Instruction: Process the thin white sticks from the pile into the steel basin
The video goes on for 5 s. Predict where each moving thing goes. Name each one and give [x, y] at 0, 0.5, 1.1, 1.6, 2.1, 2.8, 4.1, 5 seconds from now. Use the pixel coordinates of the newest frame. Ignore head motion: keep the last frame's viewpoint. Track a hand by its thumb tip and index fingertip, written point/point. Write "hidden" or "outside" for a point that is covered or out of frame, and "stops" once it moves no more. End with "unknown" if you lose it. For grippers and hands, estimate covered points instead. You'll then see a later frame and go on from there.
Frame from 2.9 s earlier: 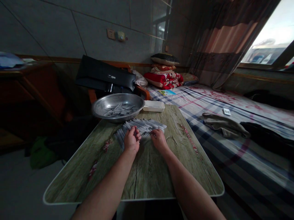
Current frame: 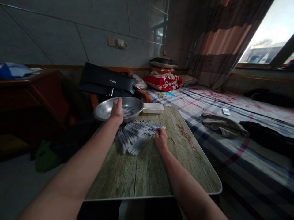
thin white stick: hidden hidden [142, 150] [148, 136] [145, 135] [141, 138] [145, 134] [144, 133]
left hand: [121, 100]/[125, 102] [146, 147]/[147, 147] [147, 143]/[146, 143] [148, 130]/[149, 130] [145, 128]/[146, 133] [146, 131]/[146, 129] [145, 128]/[145, 130] [145, 128]/[145, 130]
right hand: [157, 132]/[155, 131] [158, 130]/[156, 132] [157, 129]/[156, 132] [147, 133]/[147, 137] [143, 136]/[147, 138] [152, 127]/[151, 133] [152, 129]/[151, 135] [149, 130]/[150, 136]

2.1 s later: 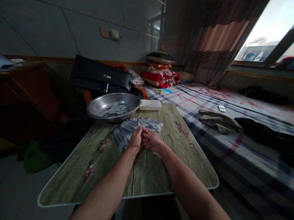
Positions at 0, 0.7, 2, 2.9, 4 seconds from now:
thin white stick: [142, 133] [138, 135] [142, 132] [142, 130] [129, 124]
left hand: [143, 126]/[144, 131] [143, 128]/[144, 127] [142, 126]/[143, 128] [143, 125]/[143, 128] [137, 124]/[135, 124]
right hand: [141, 133]/[145, 136] [150, 124]/[149, 131] [150, 126]/[149, 132] [147, 128]/[148, 133] [145, 132]/[148, 135]

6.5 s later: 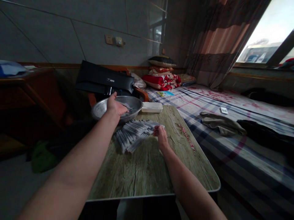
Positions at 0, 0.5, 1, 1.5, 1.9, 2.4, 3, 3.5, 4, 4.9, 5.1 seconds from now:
thin white stick: hidden hidden hidden [148, 137] [145, 136] [143, 136] [143, 136] [144, 136] [145, 133] stops
left hand: [119, 97]/[123, 98] [131, 126]/[131, 123] [144, 147]/[142, 144] [150, 136]/[150, 135] [146, 131]/[145, 132] [144, 130]/[145, 134] [141, 129]/[143, 134] [143, 129]/[145, 134] [144, 128]/[145, 132] [144, 128]/[146, 132] [141, 127]/[142, 131]
right hand: [159, 125]/[155, 129] [158, 125]/[155, 130] [157, 125]/[154, 130] [157, 126]/[154, 131] [144, 136]/[144, 138] [143, 136]/[146, 140] [140, 135]/[140, 140] [143, 136]/[145, 140] [143, 134]/[146, 140] [142, 134]/[141, 136] [144, 133]/[142, 134]

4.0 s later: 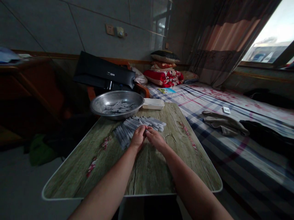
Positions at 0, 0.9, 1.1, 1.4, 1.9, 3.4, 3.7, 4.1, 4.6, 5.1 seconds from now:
thin white stick: [146, 130] [145, 131] [144, 130] [143, 135] [141, 135] [146, 130] [145, 130] [145, 129] [144, 129] [136, 123]
left hand: [145, 125]/[146, 129] [146, 125]/[147, 129] [142, 123]/[143, 127] [146, 127]/[145, 126] [148, 131]/[148, 131] [145, 126]/[145, 127] [145, 125]/[145, 127] [144, 125]/[144, 127] [143, 124]/[143, 127] [144, 126]/[141, 125]
right hand: [144, 131]/[146, 137] [143, 131]/[142, 133] [145, 130]/[143, 131] [154, 124]/[154, 130] [152, 125]/[155, 134] [151, 128]/[153, 130] [150, 128]/[152, 131] [149, 129]/[152, 132] [149, 131]/[151, 133] [153, 126]/[157, 129]

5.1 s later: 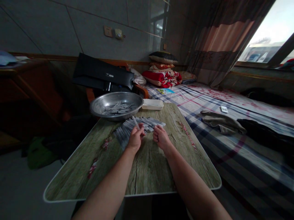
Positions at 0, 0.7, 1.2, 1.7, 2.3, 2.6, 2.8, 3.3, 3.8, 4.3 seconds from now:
thin white stick: [136, 123] [147, 139] [147, 139] [147, 136] [134, 116] hidden hidden hidden hidden hidden
left hand: [144, 127]/[141, 125] [149, 131]/[148, 128] [149, 132]/[149, 130] [146, 131]/[149, 128] [131, 111]/[133, 109] unknown
right hand: [153, 126]/[156, 129] [166, 122]/[163, 127] [159, 123]/[149, 128] [162, 124]/[154, 125] [157, 125]/[154, 127] [158, 125]/[155, 127] [158, 125]/[154, 127] [157, 125]/[154, 128] [157, 124]/[153, 129] [147, 132]/[147, 136]

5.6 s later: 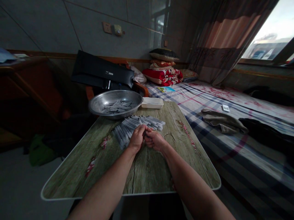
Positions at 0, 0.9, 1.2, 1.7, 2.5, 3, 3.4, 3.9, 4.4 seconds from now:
thin white stick: [145, 131] [144, 132] [143, 132] [144, 131] [141, 127] [141, 128] [140, 137] [146, 128] [144, 127]
left hand: [146, 125]/[146, 130] [145, 125]/[146, 130] [144, 125]/[145, 130] [145, 125]/[146, 130] [144, 123]/[145, 127] [137, 121]/[139, 124] [147, 130]/[147, 129] [147, 127]/[148, 126] [144, 124]/[144, 126]
right hand: [144, 132]/[145, 133] [142, 131]/[141, 132] [141, 131]/[140, 132] [142, 131]/[141, 131] [143, 131]/[143, 133] [146, 130]/[147, 132] [151, 124]/[152, 131] [153, 123]/[154, 131] [148, 128]/[151, 128]

